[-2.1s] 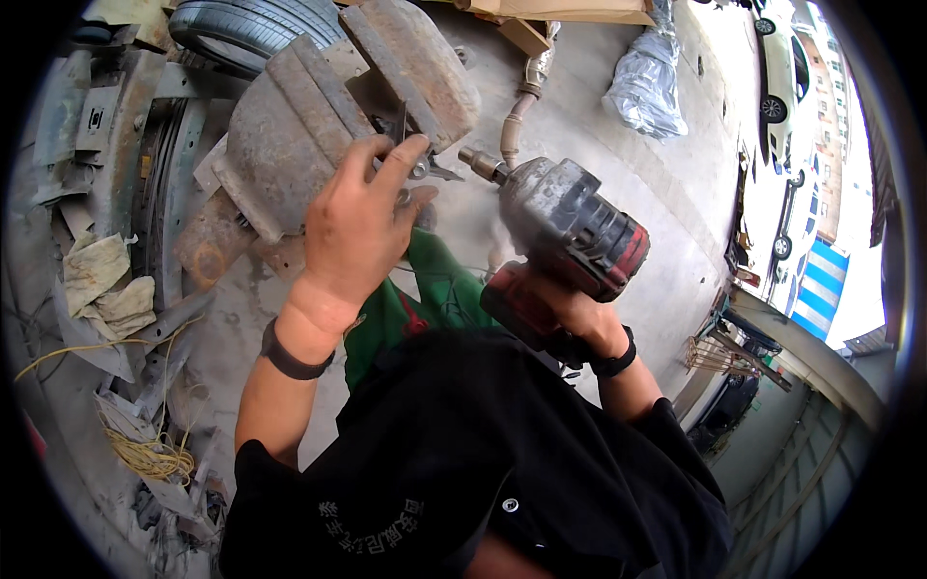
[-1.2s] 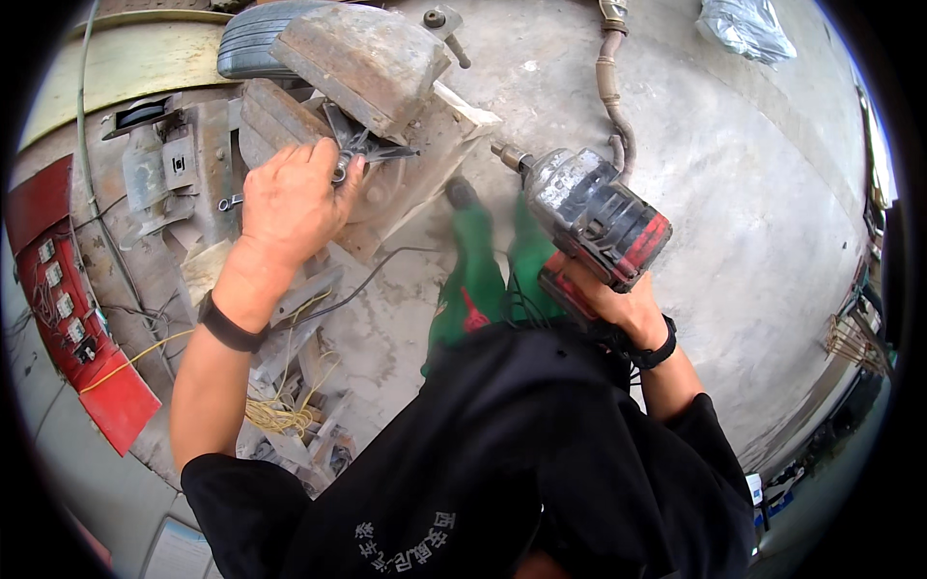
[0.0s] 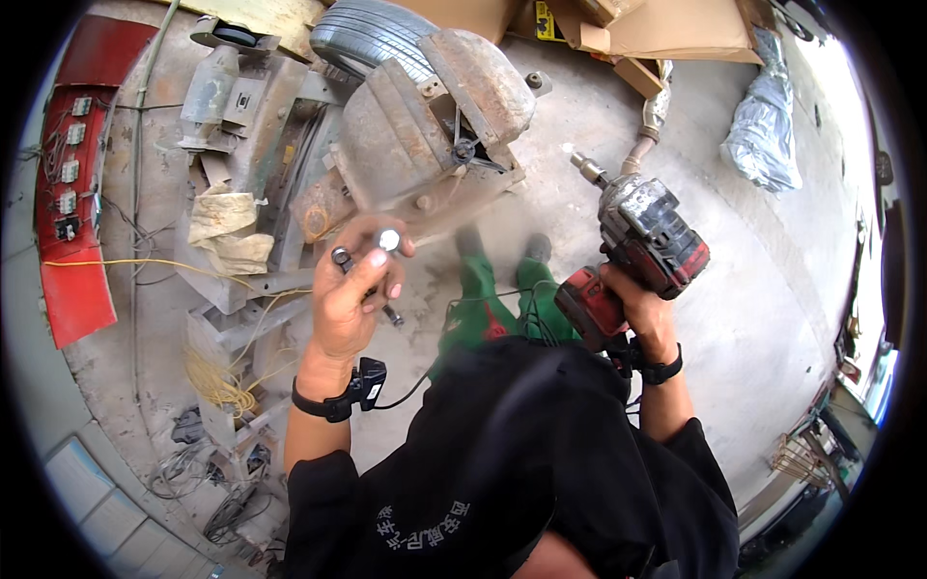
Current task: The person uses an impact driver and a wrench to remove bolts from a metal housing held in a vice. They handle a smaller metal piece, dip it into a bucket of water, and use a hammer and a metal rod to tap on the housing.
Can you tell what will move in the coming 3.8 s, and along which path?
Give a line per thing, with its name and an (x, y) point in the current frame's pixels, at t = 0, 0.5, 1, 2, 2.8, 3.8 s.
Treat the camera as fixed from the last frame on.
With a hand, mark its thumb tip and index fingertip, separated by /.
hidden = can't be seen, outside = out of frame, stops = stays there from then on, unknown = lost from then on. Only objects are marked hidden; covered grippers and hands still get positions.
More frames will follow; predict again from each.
red and black cordless impact driver: (643, 249) (556, 224) (357, 238) (326, 218) stops
steel ring wrench: (369, 289) (354, 332) (340, 365) (348, 331) (302, 260) (299, 253)
bolt with round metal bearing: (387, 240) (346, 295) (326, 337) hidden (308, 251) hidden
left hand: (377, 250)/(398, 230) (339, 300)/(352, 287) (324, 336)/(329, 323) (317, 300)/(332, 283) (320, 254)/(307, 245) (325, 235)/(313, 229)
right hand: (607, 272)/(610, 251) (519, 268)/(515, 245) (344, 258)/(338, 249) (399, 241)/(414, 236) (348, 248)/(363, 239) (590, 142)/(583, 162)

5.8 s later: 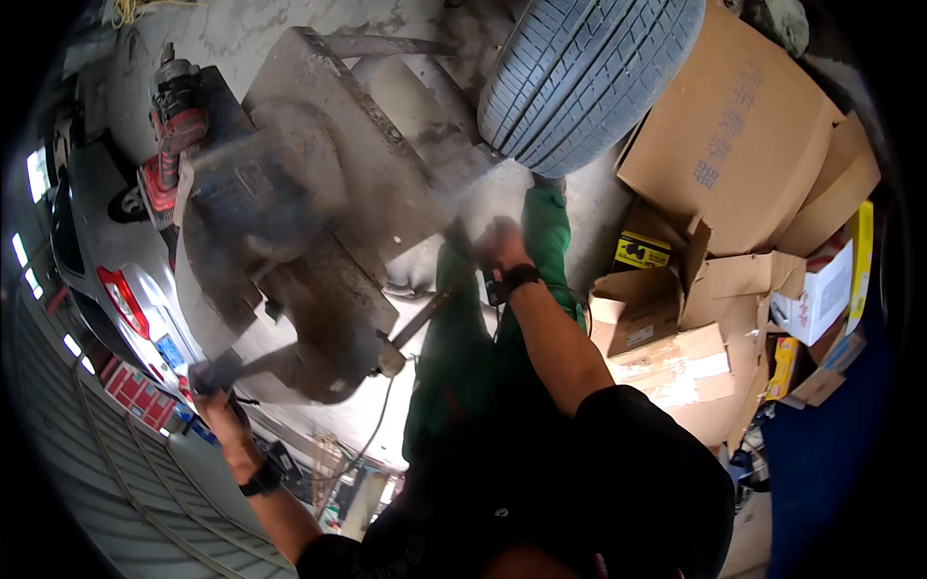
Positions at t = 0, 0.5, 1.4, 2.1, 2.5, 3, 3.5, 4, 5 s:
steel ring wrench: hidden (243, 401) hidden hidden hidden hidden (134, 376) (148, 428) (147, 431)
bolt with round metal bearing: hidden hidden hidden (192, 323) (135, 233) (201, 94) (147, 380) (165, 446) (166, 455)
dark pronged metal housing: (217, 372) (238, 359) (222, 369) (227, 384) stops
steel vise handle rod: (423, 318) (459, 354) (302, 476) (304, 401) (297, 407) (322, 398) stops
left hand: (225, 387)/(212, 364) (240, 367)/(227, 348) (242, 338)/(231, 326) (194, 323)/(194, 311) (142, 242)/(137, 221) (202, 112)/(203, 89) (139, 382)/(138, 362) (164, 445)/(154, 426) (166, 451)/(161, 434)
right hand: (492, 218)/(496, 229) (574, 300)/(587, 330) (279, 501)/(285, 482) (285, 422)/(282, 408) (271, 418)/(270, 406) (310, 424)/(313, 418) (211, 417)/(217, 411) (175, 455)/(173, 460) (173, 469)/(170, 470)

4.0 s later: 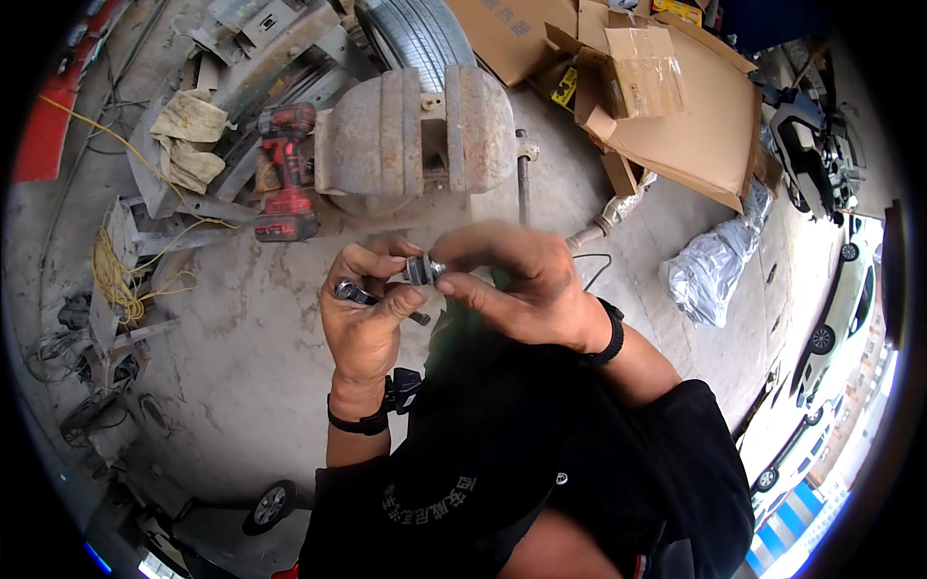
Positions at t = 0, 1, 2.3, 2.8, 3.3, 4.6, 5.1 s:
steel ring wrench: (380, 301) (381, 323) (395, 328) (395, 333) (392, 322) (406, 365) (369, 388)
bolt with round metal bearing: (422, 271) (434, 304) (465, 322) (449, 301) (450, 311) (455, 324) (436, 347)
left hand: (419, 293)/(388, 268) (433, 324)/(407, 291) (460, 335)/(442, 308) (456, 320)/(441, 269) (441, 310)/(447, 281) (458, 336)/(438, 310) (437, 363)/(410, 335)
right hand: (449, 290)/(445, 255) (464, 330)/(454, 294) (486, 340)/(486, 309) (472, 314)/(466, 292) (474, 313)/(461, 294) (468, 340)/(460, 304) (445, 371)/(441, 321)

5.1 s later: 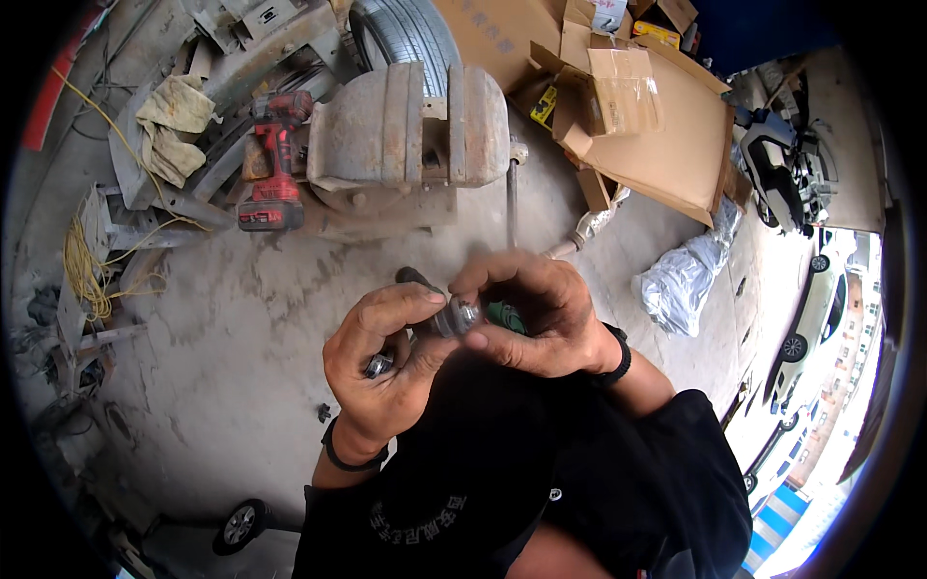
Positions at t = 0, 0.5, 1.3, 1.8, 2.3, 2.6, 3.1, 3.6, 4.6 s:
steel ring wrench: (381, 365) (367, 376) (369, 376) (392, 308) (416, 251) (420, 250) (424, 241) (423, 235) (337, 328)
bolt with round metal bearing: (458, 316) (444, 327) (444, 319) (431, 272) (427, 201) (424, 198) (425, 197) (424, 198) (346, 285)
steel vise handle rod: (513, 206) (513, 206) (513, 206) (513, 206) (505, 229) (511, 244) (500, 262) (517, 231) (568, 129)
left hand: (456, 336)/(430, 302) (450, 344)/(415, 319) (441, 337)/(417, 312) (435, 290)/(417, 269) (426, 205)/(433, 202) (420, 201)/(428, 203) (425, 201)/(422, 204) (424, 200)/(422, 205) (350, 291)/(342, 284)
right hand: (468, 341)/(464, 287) (458, 353)/(448, 299) (457, 334)/(450, 300) (447, 282)/(443, 255) (506, 256)/(507, 246) (513, 272)/(529, 267) (486, 270)/(498, 272) (494, 167)/(490, 176) (571, 143)/(557, 117)

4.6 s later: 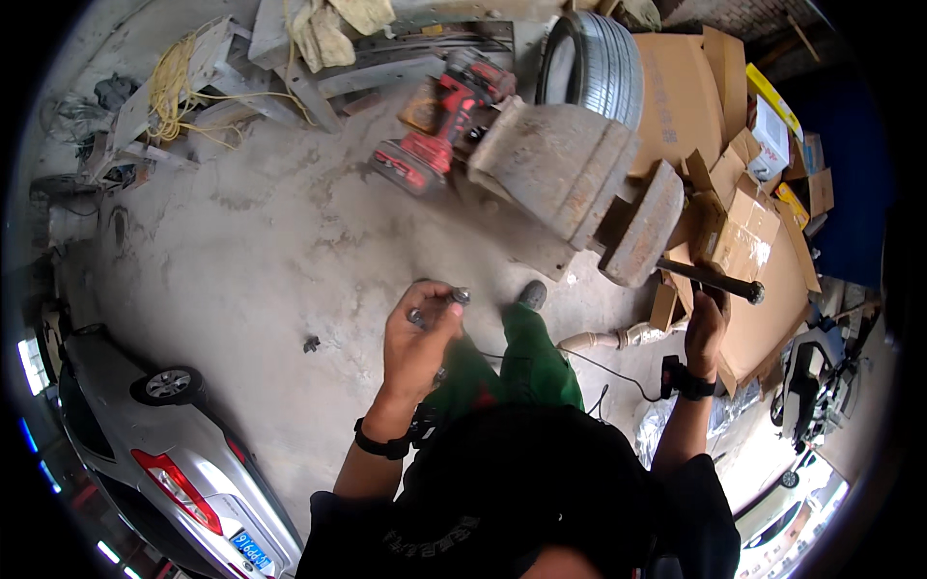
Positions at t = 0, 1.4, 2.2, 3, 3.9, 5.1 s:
steel ring wrench: (424, 330) hidden (54, 292) (48, 294) (43, 279) (47, 263)
bolt with round metal bearing: (459, 297) (97, 279) (53, 278) (46, 284) (42, 273) (48, 222)
left hand: (461, 307)/(454, 292) (101, 280)/(95, 280) (55, 280)/(52, 282) (46, 287)/(48, 285) (42, 275)/(43, 274) (48, 260)/(49, 259)
right hand: (704, 294)/(706, 263) (93, 276)/(98, 278) (52, 277)/(52, 276) (47, 285)/(45, 284) (43, 274)/(41, 271) (47, 222)/(49, 221)

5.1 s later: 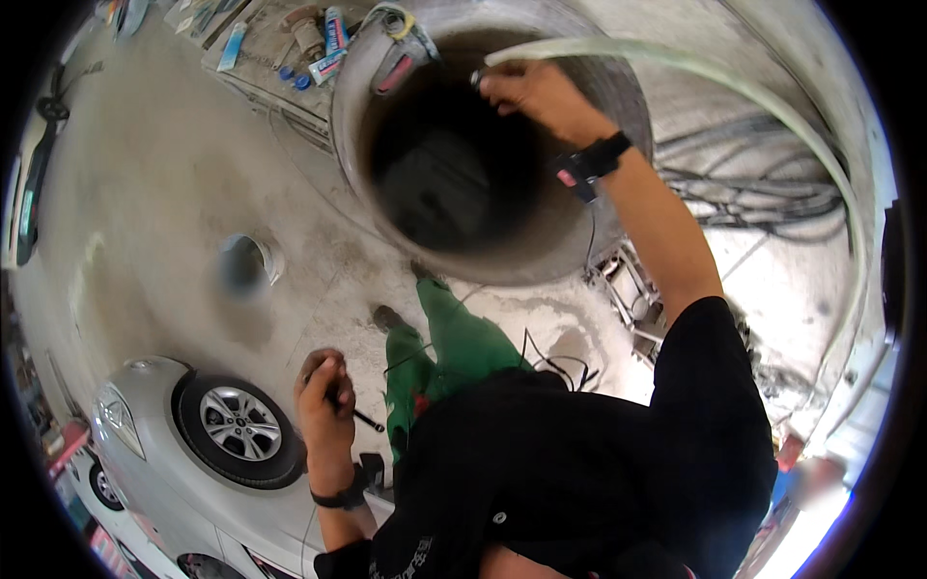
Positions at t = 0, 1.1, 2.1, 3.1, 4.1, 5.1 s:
steel ring wrench: (352, 413) hidden hidden hidden (325, 396) (660, 562)
bolt with round metal bearing: (481, 80) hidden hidden (474, 205) (509, 181) (656, 568)
left hand: (328, 363)/(335, 360) (337, 391)/(346, 386) (335, 398)/(346, 395) (339, 413)/(349, 406) (324, 353)/(332, 351) (656, 567)/(658, 561)
right hand: (487, 82)/(487, 85) (485, 208)/(486, 208) (485, 207)/(486, 209) (477, 212)/(480, 212) (532, 198)/(509, 160) (648, 573)/(659, 572)

